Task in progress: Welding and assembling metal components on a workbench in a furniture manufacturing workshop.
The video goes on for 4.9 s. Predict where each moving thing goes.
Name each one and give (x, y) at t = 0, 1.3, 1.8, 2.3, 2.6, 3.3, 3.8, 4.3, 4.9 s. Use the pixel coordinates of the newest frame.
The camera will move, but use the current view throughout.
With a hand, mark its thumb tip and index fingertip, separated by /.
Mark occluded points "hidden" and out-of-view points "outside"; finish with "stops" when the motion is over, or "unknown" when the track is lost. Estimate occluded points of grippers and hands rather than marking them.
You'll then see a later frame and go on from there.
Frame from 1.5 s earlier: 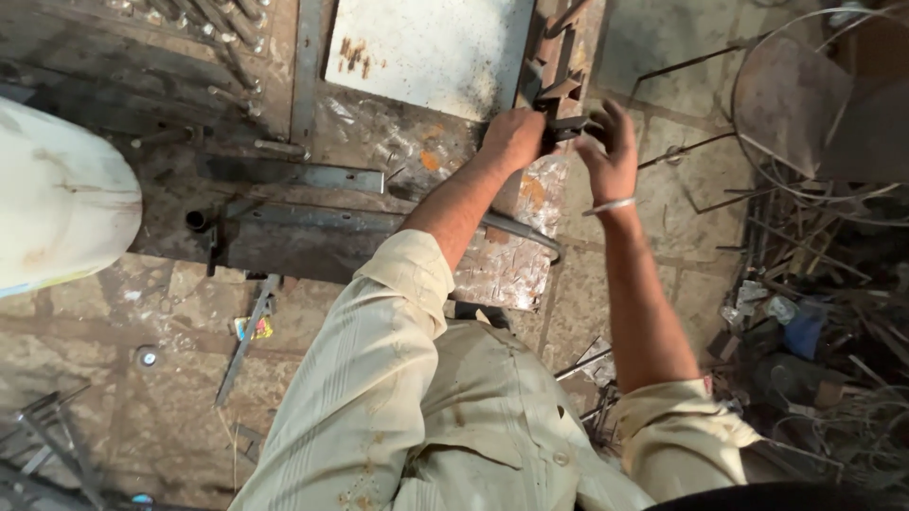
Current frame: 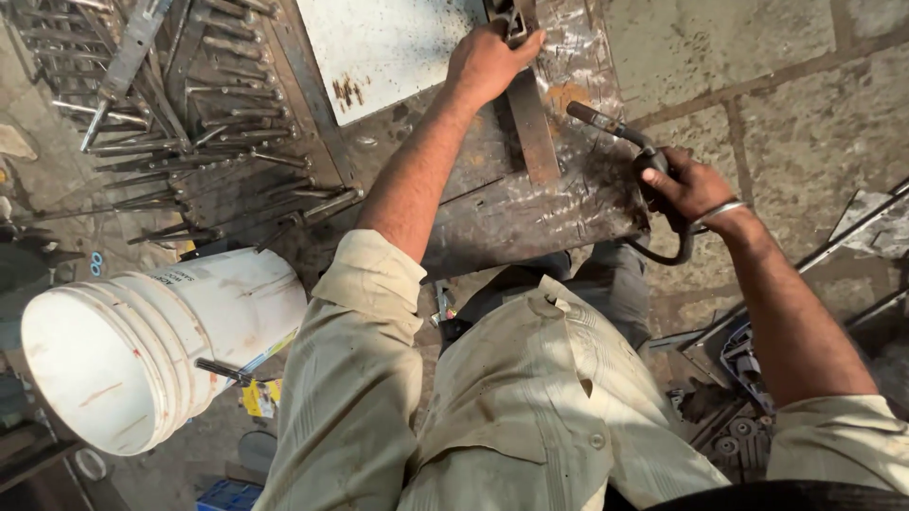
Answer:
MIG welding torch with black handle: (653, 162) (565, 137) (560, 129) (562, 128) (562, 130) (807, 233) (698, 280) (609, 309) (506, 198)
left hand: (540, 40)/(523, 48) (537, 36)/(518, 38) (536, 33)/(517, 38) (542, 27)/(521, 34) (543, 30)/(521, 31) (508, 119)/(481, 101) (530, 222)/(518, 202) (511, 234)/(518, 236) (485, 199)/(510, 192)
right hand: (640, 178)/(649, 158) (566, 132)/(563, 166) (556, 131)/(561, 166) (559, 128)/(562, 169) (560, 130)/(564, 170) (841, 242)/(772, 227) (721, 306)/(672, 272) (632, 333)/(614, 309) (497, 239)/(521, 219)

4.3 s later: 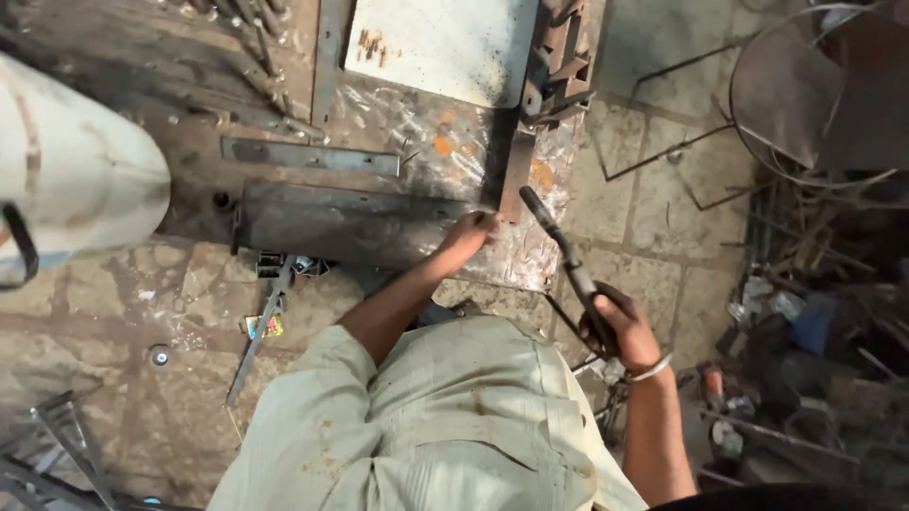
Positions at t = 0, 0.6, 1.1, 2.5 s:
MIG welding torch with black handle: (582, 284) (533, 165) (526, 204) (538, 244)
left hand: (504, 218)/(501, 229) (528, 154)/(533, 169) (526, 190)/(542, 209) (537, 229)/(559, 245)
right hand: (603, 298)/(585, 285) (525, 188)/(543, 186) (511, 229)/(540, 213) (526, 258)/(549, 254)

